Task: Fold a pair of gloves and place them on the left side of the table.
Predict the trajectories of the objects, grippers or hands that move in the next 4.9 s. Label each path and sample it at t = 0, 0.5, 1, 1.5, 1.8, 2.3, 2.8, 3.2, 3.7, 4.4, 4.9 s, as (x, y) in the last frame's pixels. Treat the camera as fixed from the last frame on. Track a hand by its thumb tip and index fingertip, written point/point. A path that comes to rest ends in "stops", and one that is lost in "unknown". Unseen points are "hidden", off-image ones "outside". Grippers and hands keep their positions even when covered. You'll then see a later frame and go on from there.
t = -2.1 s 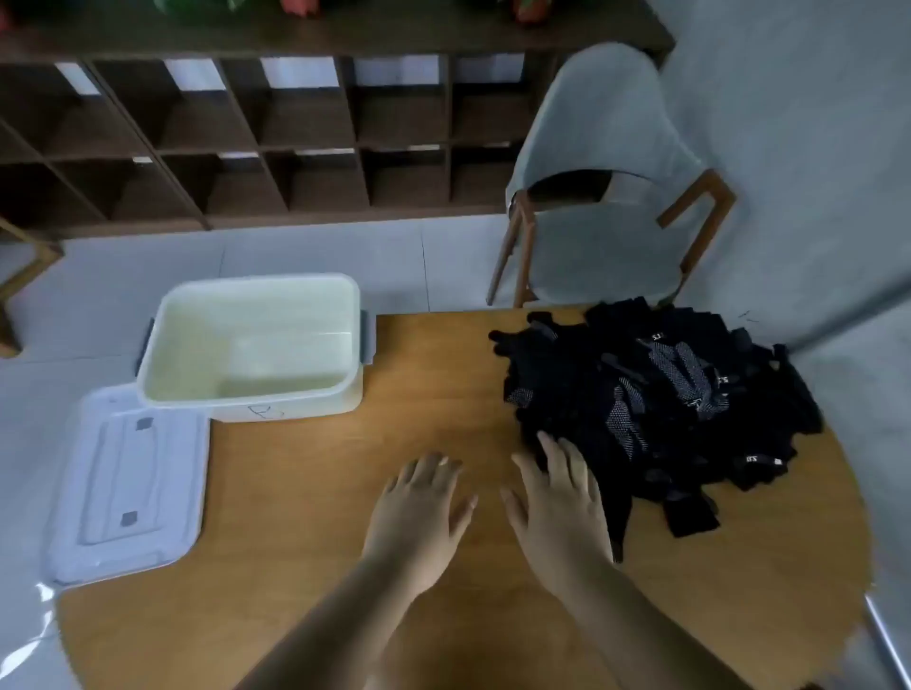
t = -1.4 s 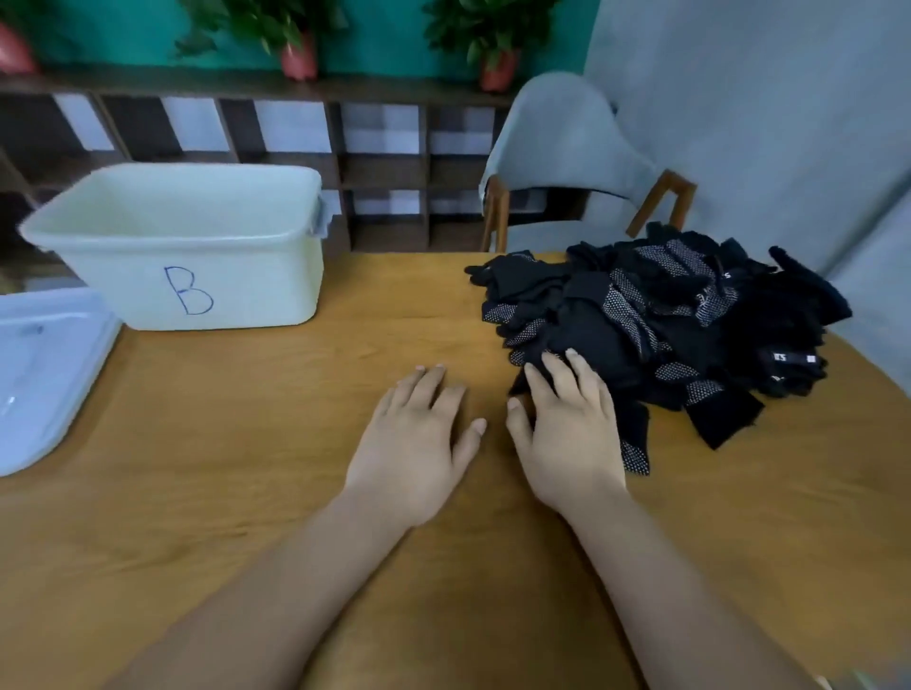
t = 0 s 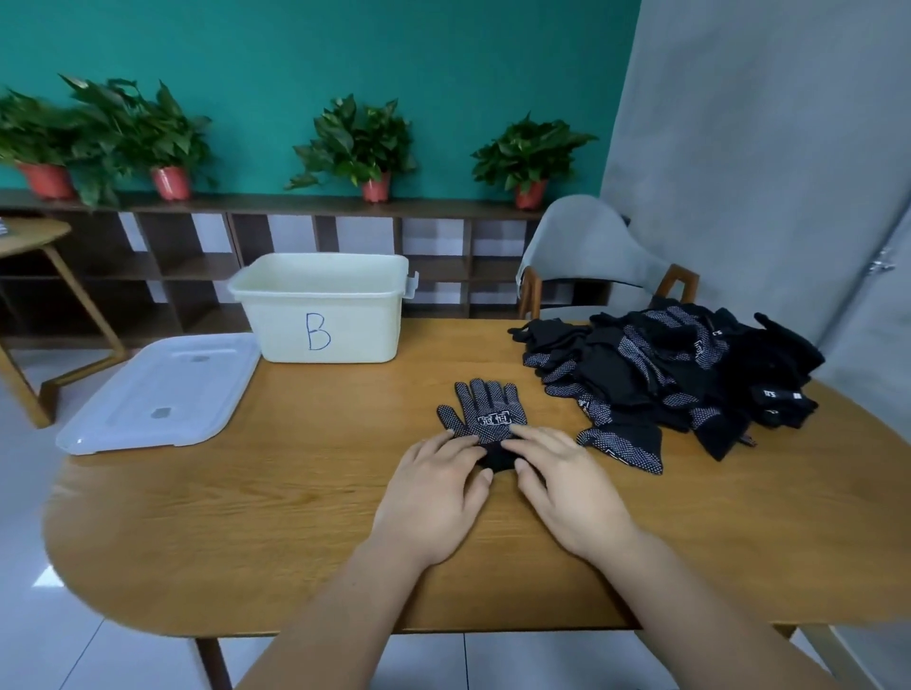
black dotted glove: (485, 421) (434, 426) stops
black dotted glove: (612, 376) (612, 376) (612, 376) (603, 396) (625, 372) (606, 338) (586, 442) (579, 434) (528, 363) (477, 368) (477, 368)
black dotted glove: hidden hidden hidden hidden hidden (599, 400) (599, 400) (599, 400) (599, 400) (599, 400) (584, 411)
left hand: (488, 468)/(487, 444) (500, 470)/(496, 436) (498, 469)/(493, 434) (496, 466)/(490, 435) (497, 465)/(490, 433) (493, 465)/(486, 437) (495, 471)/(492, 445) (485, 461)/(476, 452) (465, 459)/(451, 462) (463, 459)/(447, 457) (463, 456)/(449, 455)
right hand: (520, 459)/(507, 439) (592, 416)/(609, 396) (592, 426)/(588, 409) (590, 439)/(586, 433) (635, 374)/(630, 369) (694, 313)/(688, 312) (642, 473)/(625, 448) (609, 416)/(604, 406) (531, 312)/(543, 328) (514, 428)/(525, 413) (568, 433)/(562, 420)

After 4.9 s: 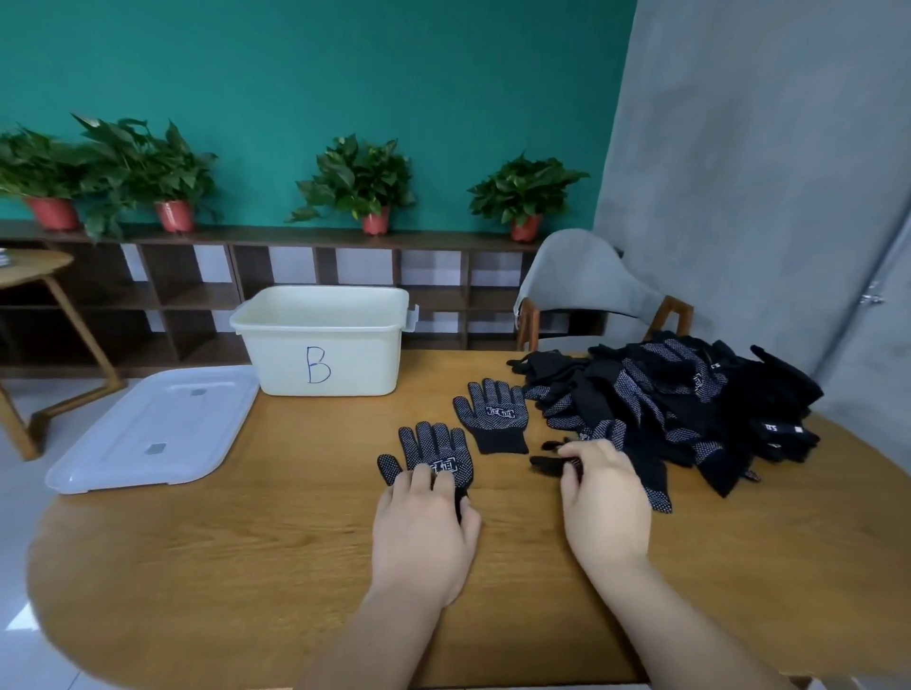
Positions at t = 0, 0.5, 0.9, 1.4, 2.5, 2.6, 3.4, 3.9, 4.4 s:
black dotted glove: (433, 455) (433, 455) (433, 455) (433, 455) (433, 455) (433, 455) (460, 494) (474, 490) (474, 490)
black dotted glove: (587, 448) (537, 486) (531, 485) (502, 470) (350, 456) (345, 456) (339, 477) (354, 485) (354, 485)
left hand: (464, 494)/(449, 493) (468, 493)/(456, 494) (466, 497)/(468, 488) (348, 473)/(349, 454) (391, 488)/(381, 457) (390, 488)/(375, 458) (399, 499)/(383, 457) (410, 511)/(406, 469) (378, 516)/(383, 500)
right hand: (570, 470)/(564, 456) (554, 454)/(549, 440) (526, 500)/(524, 491) (500, 429)/(492, 429) (469, 438)/(481, 422) (465, 435)/(473, 419) (462, 510)/(467, 464) (450, 524)/(447, 476) (462, 525)/(461, 526)

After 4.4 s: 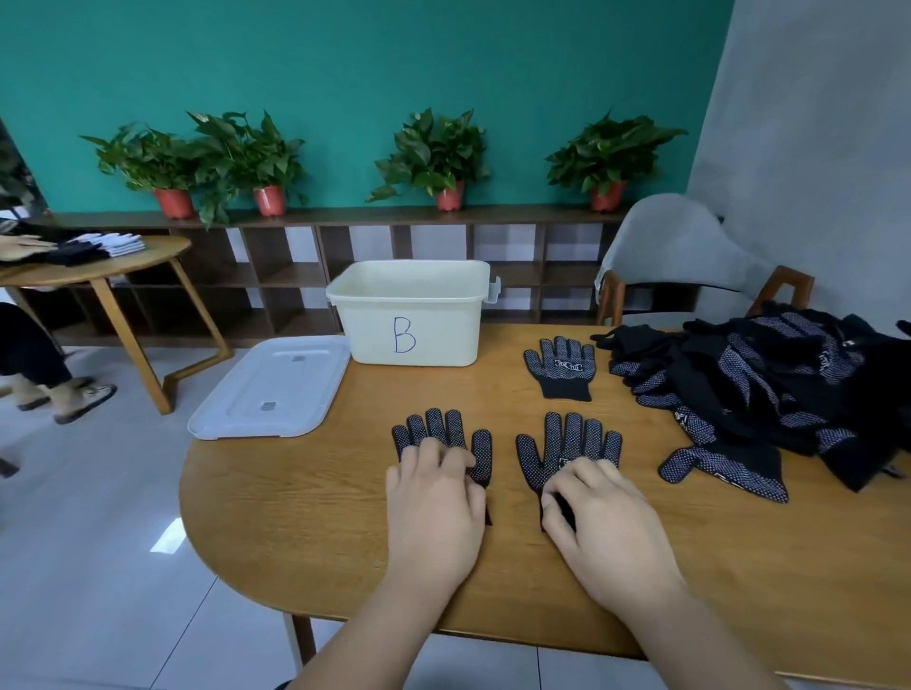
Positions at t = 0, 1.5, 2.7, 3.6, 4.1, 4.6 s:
black dotted glove: (443, 445) (571, 459) (575, 450) (567, 452) (566, 464) (566, 464)
left hand: (467, 479)/(470, 465) (518, 468)/(516, 435) (557, 496)/(526, 449) (561, 493)/(555, 465) (551, 483)/(544, 444) (552, 490)/(525, 435)
right hand: (550, 495)/(548, 496) (615, 418)/(609, 405) (587, 484)/(575, 466) (570, 447)/(568, 424) (548, 457)/(552, 419) (577, 459)/(585, 424)

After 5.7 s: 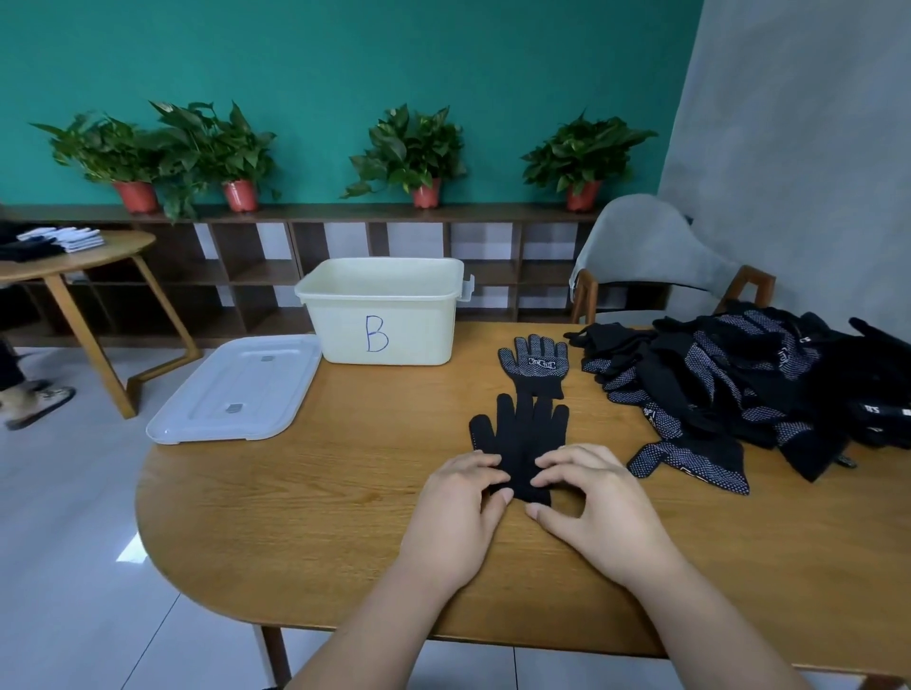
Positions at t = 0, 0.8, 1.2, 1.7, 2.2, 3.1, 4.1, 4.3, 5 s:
black dotted glove: (521, 450) (531, 460) (542, 467) (533, 457) (528, 473) (378, 409) (339, 385) stops
black dotted glove: (521, 444) (532, 453) (542, 462) (532, 452) (528, 469) (378, 405) (339, 382) stops
left hand: (510, 484)/(512, 466) (496, 470)/(491, 447) (503, 481)/(504, 443) (538, 514)/(543, 467) (509, 507)/(523, 480) (391, 441)/(373, 408) (372, 420)/(353, 389) (385, 424)/(364, 391) (548, 461)/(530, 424)
right hand: (530, 506)/(533, 487) (552, 475)/(550, 470) (568, 460)/(585, 425) (549, 467)/(550, 427) (563, 472)/(547, 456) (557, 479)/(542, 461) (554, 478)/(541, 463) (553, 475)/(542, 463) (603, 471)/(628, 458)

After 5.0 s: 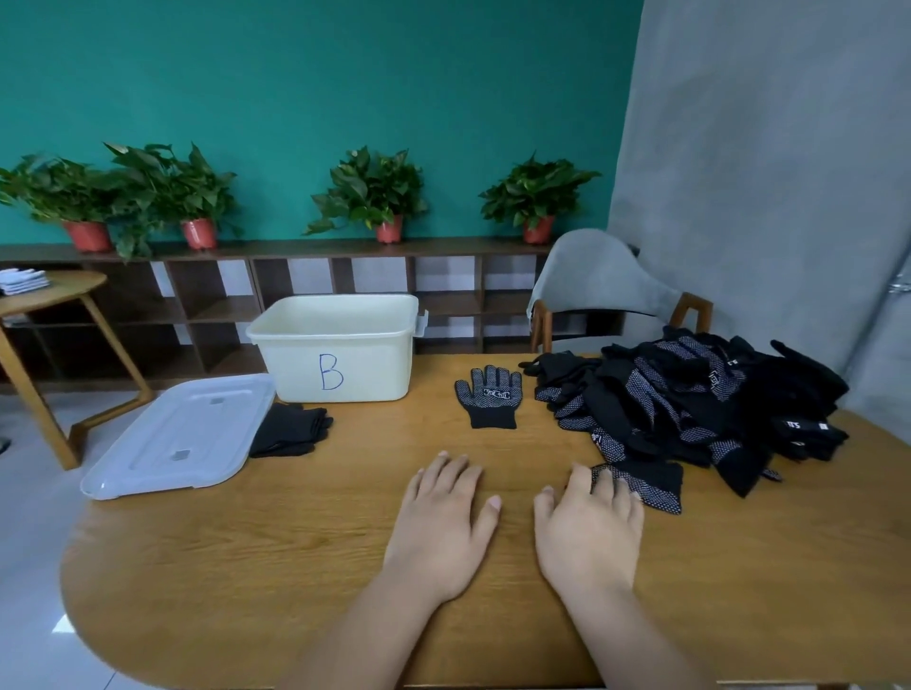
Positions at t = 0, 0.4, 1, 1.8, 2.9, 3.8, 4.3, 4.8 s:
black dotted glove: (491, 396) (491, 396) (491, 396) (491, 396) (491, 396) (487, 392) (505, 435) (500, 447)
black dotted glove: (643, 482) (541, 486) (521, 497) (497, 535) (428, 466) (400, 462) stops
left hand: (497, 494)/(482, 458) (489, 496)/(483, 459) (496, 513)/(508, 475) (494, 485)/(498, 481) (483, 512)/(458, 465) (449, 497)/(436, 454) (453, 494)/(441, 452) (444, 493)/(434, 454)
right hand: (553, 500)/(578, 486) (558, 489)/(561, 467) (560, 492)/(537, 470) (562, 486)/(537, 481) (556, 487)/(533, 488) (473, 434)/(488, 401) (487, 432)/(485, 417) (470, 486)/(469, 445)

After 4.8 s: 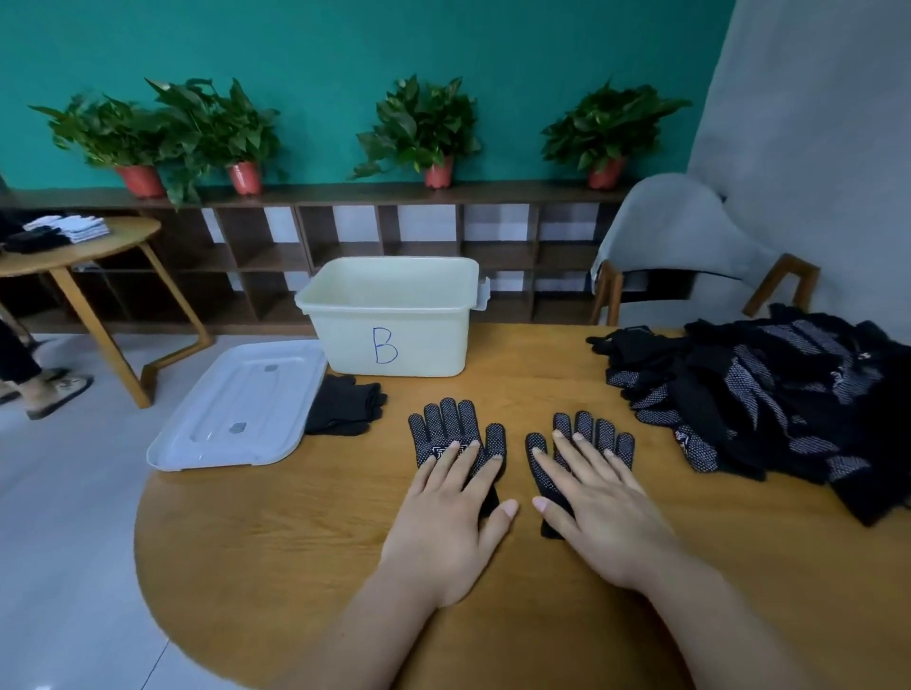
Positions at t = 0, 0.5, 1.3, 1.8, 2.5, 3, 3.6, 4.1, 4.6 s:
black dotted glove: (581, 458) (594, 524) stops
black dotted glove: (455, 441) (455, 441) (455, 441) (493, 494) (594, 513) (626, 393) (584, 497) (588, 501) (577, 517)
left hand: (513, 501)/(498, 449) (505, 505)/(501, 481) (476, 540)/(471, 530) (544, 535)/(546, 539) (533, 537)/(524, 490) (558, 554)/(539, 493) (562, 554)/(533, 496) (560, 552)/(531, 490) (578, 566)/(565, 515)
right hand: (539, 491)/(537, 441) (542, 535)/(542, 481) (577, 564)/(569, 561) (561, 565)/(570, 564) (630, 463)/(619, 457) (646, 390)/(633, 384) (611, 560)/(592, 540) (609, 583)/(587, 568) (574, 472)/(565, 442)

